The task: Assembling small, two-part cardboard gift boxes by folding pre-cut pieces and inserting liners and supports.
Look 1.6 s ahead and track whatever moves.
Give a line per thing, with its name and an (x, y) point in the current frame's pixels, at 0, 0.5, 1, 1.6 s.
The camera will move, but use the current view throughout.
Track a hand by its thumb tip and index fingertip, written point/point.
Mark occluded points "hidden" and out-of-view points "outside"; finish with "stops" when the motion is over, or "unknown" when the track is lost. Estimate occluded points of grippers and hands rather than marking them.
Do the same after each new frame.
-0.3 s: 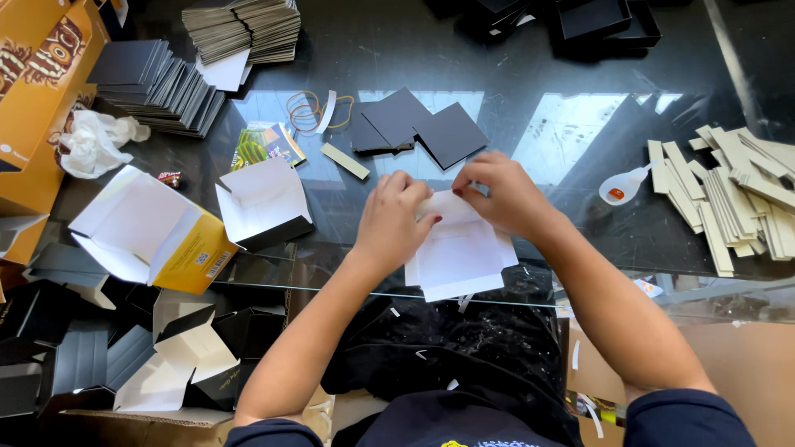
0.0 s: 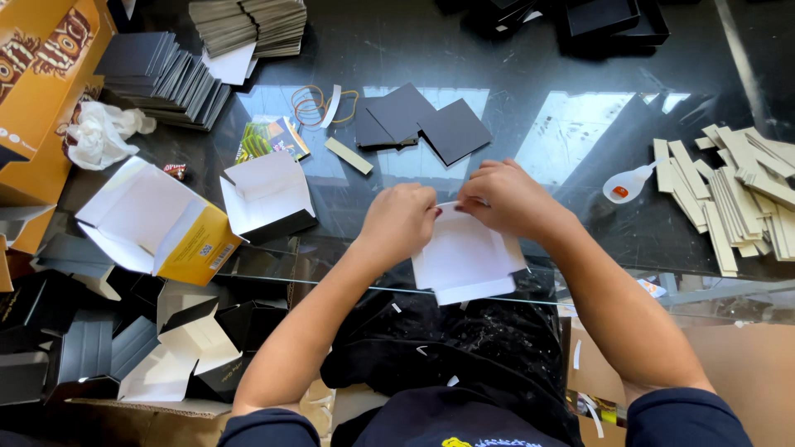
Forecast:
white and black pre-cut box blank: (467, 252) (460, 224) (465, 226) (451, 203)
left hand: (433, 213)/(425, 217) (420, 205)/(414, 200) (428, 204)/(420, 195) (431, 181)/(443, 160)
right hand: (467, 206)/(469, 206) (476, 199)/(477, 191) (476, 189)/(480, 187) (470, 192)/(473, 194)

